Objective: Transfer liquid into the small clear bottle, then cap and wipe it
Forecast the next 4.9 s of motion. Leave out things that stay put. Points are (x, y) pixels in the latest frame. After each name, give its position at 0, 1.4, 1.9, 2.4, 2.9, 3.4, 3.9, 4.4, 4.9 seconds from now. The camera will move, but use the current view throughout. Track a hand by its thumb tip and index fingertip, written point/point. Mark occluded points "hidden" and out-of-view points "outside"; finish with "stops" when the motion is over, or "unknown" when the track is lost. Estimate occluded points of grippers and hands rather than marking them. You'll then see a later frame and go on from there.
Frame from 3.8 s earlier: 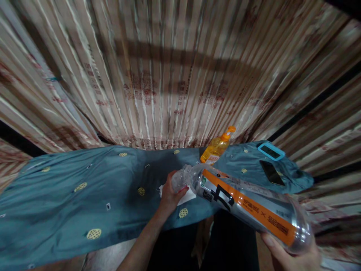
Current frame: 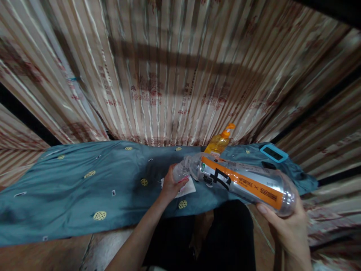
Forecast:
right hand: (253, 199)/(278, 174) (254, 200)/(279, 171) (254, 196)/(277, 168) (254, 195)/(277, 168) (253, 196)/(278, 167) stops

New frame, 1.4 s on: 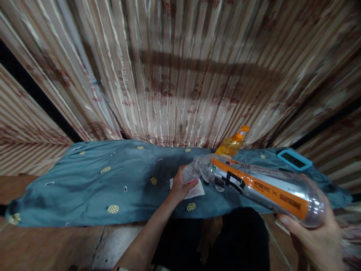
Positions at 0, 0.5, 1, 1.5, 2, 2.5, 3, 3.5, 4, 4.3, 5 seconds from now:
large clear bottle with orange and silver label: (262, 187) (262, 185) (260, 184) stops
right hand: (273, 209)/(304, 179) (273, 205)/(302, 176) (272, 203)/(302, 175) (272, 204)/(304, 174) (272, 204)/(305, 174) (272, 204)/(305, 173) (272, 203)/(307, 173) (272, 203)/(305, 172) (272, 203)/(306, 173) stops

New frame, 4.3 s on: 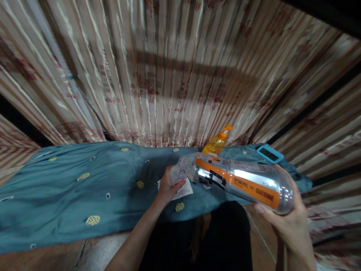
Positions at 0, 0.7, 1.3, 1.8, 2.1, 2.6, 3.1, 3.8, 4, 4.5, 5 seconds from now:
right hand: (249, 199)/(278, 168) (250, 199)/(278, 167) (250, 199)/(278, 166) (251, 199)/(280, 165) (251, 199)/(281, 165) (252, 200)/(282, 165) (252, 199)/(283, 163) (252, 199)/(283, 162) (251, 199)/(282, 160) stops

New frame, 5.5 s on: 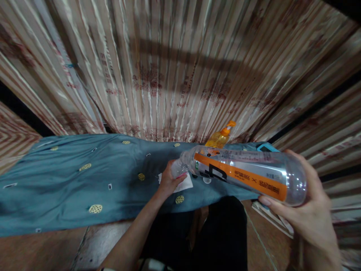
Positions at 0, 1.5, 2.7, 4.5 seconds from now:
large clear bottle with orange and silver label: (244, 171) (244, 170) (244, 172) (135, 166)
left hand: (185, 175)/(178, 163) (185, 175)/(178, 163) (186, 175)/(179, 163) (146, 179)/(136, 174)
right hand: (254, 192)/(291, 152) (255, 191)/(289, 150) (254, 192)/(283, 161) (165, 216)/(162, 206)

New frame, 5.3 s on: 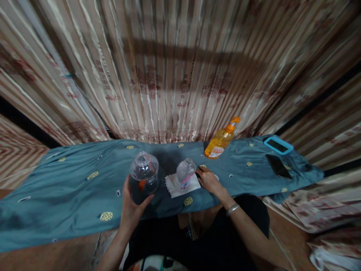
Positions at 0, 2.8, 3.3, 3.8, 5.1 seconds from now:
small black cap: (199, 172) (187, 161) (188, 163) hidden (188, 161)
white paper tissue: (180, 187) (180, 187) (180, 187) (180, 187) (190, 188)
left hand: (150, 192)/(130, 177) (192, 176)/(183, 161) (192, 176)/(182, 160) stops
right hand: (194, 178)/(194, 172) (183, 165)/(187, 161) (188, 166)/(186, 162) unknown

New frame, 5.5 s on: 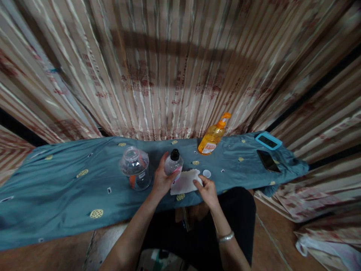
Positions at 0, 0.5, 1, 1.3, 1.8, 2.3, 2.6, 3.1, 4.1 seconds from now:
small clear bottle: (173, 166) (175, 166) (175, 167) (174, 166) (179, 168) (179, 169) (178, 172) (179, 173) (175, 175)
small black cap: (175, 154) (178, 157) (178, 157) (179, 158) (182, 157) (182, 159) (179, 160) (181, 162) (175, 166)
white paper tissue: (186, 182) (184, 163) (182, 165) (181, 166) (188, 173) (181, 153) (187, 173) (185, 173) (182, 172)
left hand: (179, 170)/(168, 153) (181, 172)/(172, 155) (181, 172)/(172, 155) (177, 170)/(171, 156) (183, 178)/(171, 158) (184, 176)/(172, 157) (176, 176)/(169, 166) (187, 181)/(167, 160) (183, 182)/(166, 161)
right hand: (192, 177)/(192, 181) (179, 171)/(183, 161) unknown

